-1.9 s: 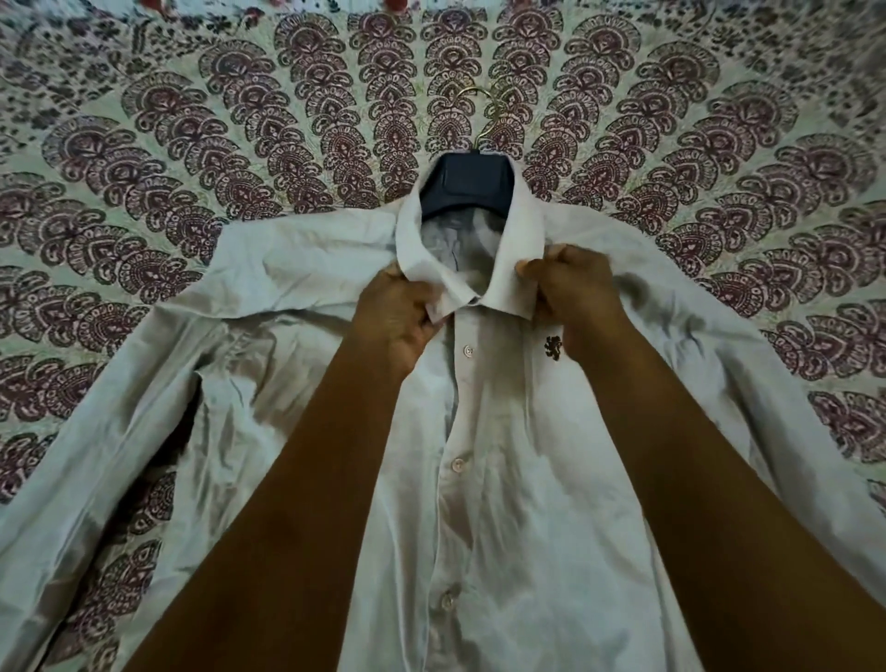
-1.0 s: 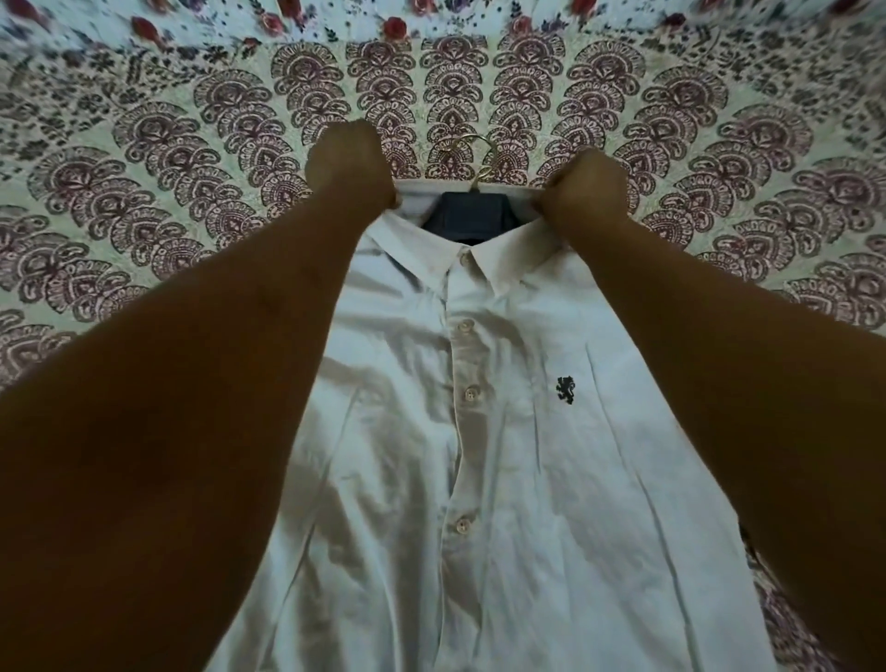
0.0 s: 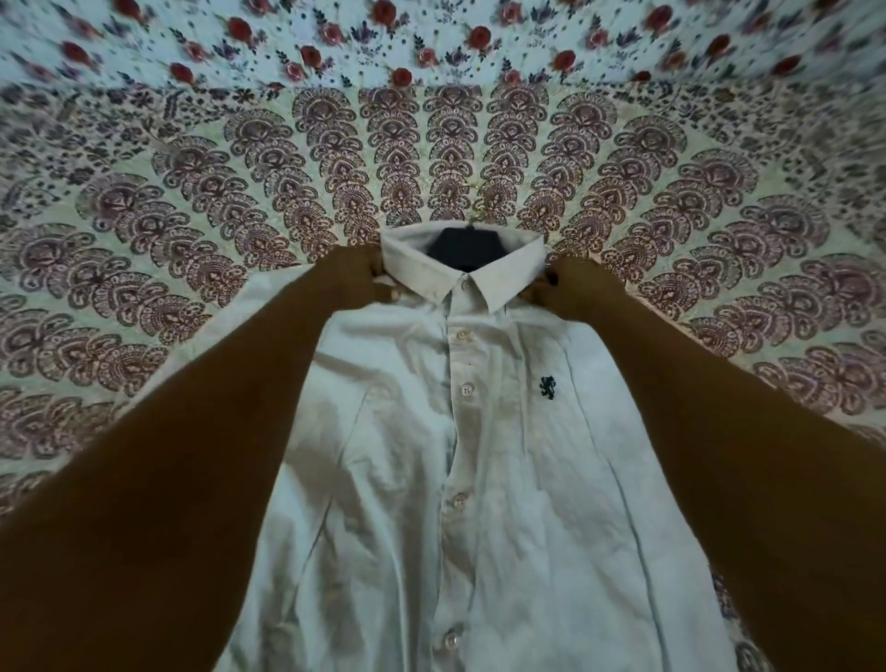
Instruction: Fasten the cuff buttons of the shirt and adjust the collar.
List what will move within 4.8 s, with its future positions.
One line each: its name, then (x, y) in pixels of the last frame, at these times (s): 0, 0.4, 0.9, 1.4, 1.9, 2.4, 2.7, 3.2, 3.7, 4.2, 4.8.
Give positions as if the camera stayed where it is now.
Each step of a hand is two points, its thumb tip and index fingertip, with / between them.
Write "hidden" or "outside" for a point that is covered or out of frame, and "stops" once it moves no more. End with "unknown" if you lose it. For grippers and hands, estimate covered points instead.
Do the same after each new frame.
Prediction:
light grey button-up shirt: (461, 443) (457, 527) hidden hidden hidden hidden hidden hidden hidden hidden hidden
black hanger with gold hook: (467, 245) (474, 292) hidden hidden hidden hidden hidden hidden hidden hidden hidden
left hand: (401, 291)/(388, 271) (392, 365)/(347, 324) unknown
right hand: (525, 288)/(547, 300) (533, 343)/(565, 319) unknown

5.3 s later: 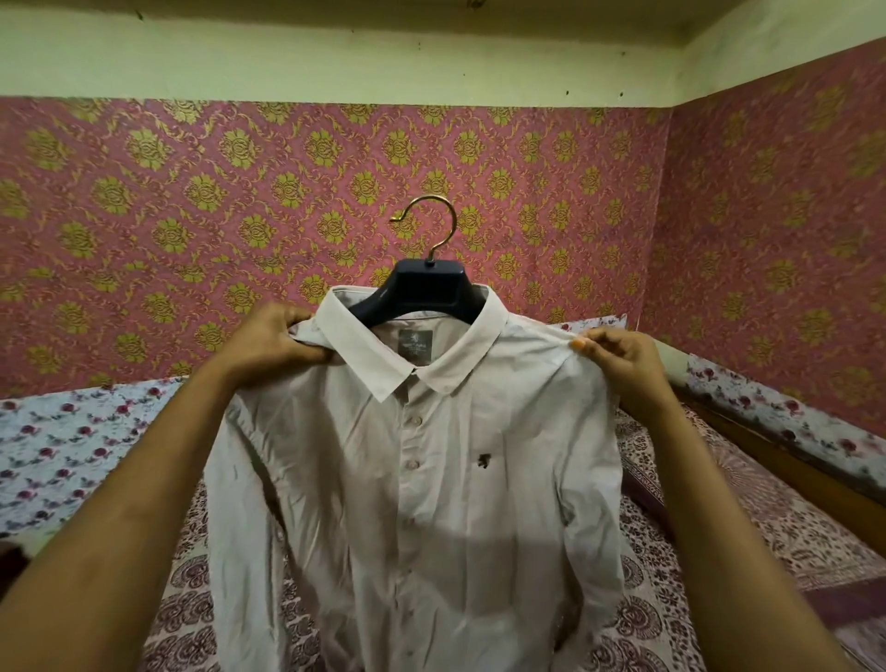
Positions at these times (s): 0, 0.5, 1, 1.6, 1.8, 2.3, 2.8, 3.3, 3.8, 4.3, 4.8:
light grey button-up shirt: (411, 485) (412, 483) (416, 481) (447, 485) (450, 482) (442, 489) (465, 483) (492, 528) outside hidden hidden
black hanger with gold hook: (425, 285) (399, 268) (433, 279) (465, 275) (470, 274) (448, 294) (472, 280) (526, 286) outside hidden hidden
left hand: (337, 362)/(339, 338) (315, 352)/(316, 342) (344, 353)/(343, 335) (272, 393)/(290, 368) (260, 379)/(266, 377) (337, 326)/(342, 318) (403, 325)/(375, 336) (435, 336)/(410, 340) (641, 381)/(597, 365) unknown
right hand: (571, 344)/(572, 345) (602, 374)/(599, 382) (499, 335)/(515, 326) (534, 329)/(546, 334) (534, 332)/(553, 344) (518, 341)/(552, 358) (547, 334)/(550, 308) (597, 350)/(654, 374) outside unknown

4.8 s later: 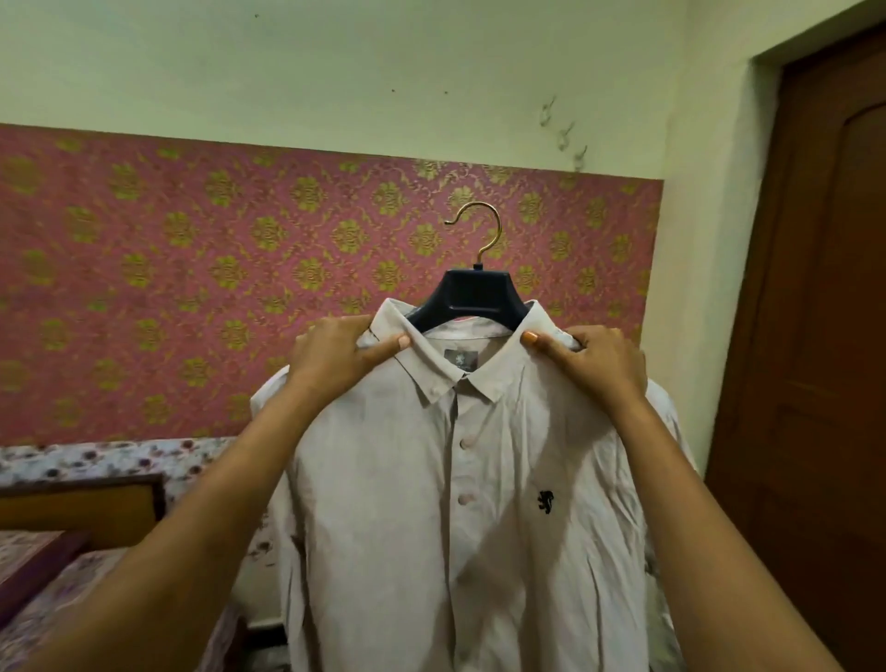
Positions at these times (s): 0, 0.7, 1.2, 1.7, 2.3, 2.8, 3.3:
light grey button-up shirt: (464, 506) (530, 341) (539, 284) (529, 225) (528, 210) stops
black hanger with gold hook: (475, 295) (538, 234) (549, 197) (549, 149) (549, 134) stops
left hand: (409, 335)/(378, 347) (504, 257)/(477, 266) (523, 215)/(501, 223) (524, 160)/(505, 165) (526, 140)/(505, 145) (528, 140)/(508, 149) (524, 146)/(503, 154)
right hand: (530, 334)/(582, 363) (567, 254)/(598, 270) (569, 214)/(590, 228) (567, 166)/(578, 180) (566, 146)/(578, 156) (568, 144)/(578, 146) (564, 152)/(576, 159)

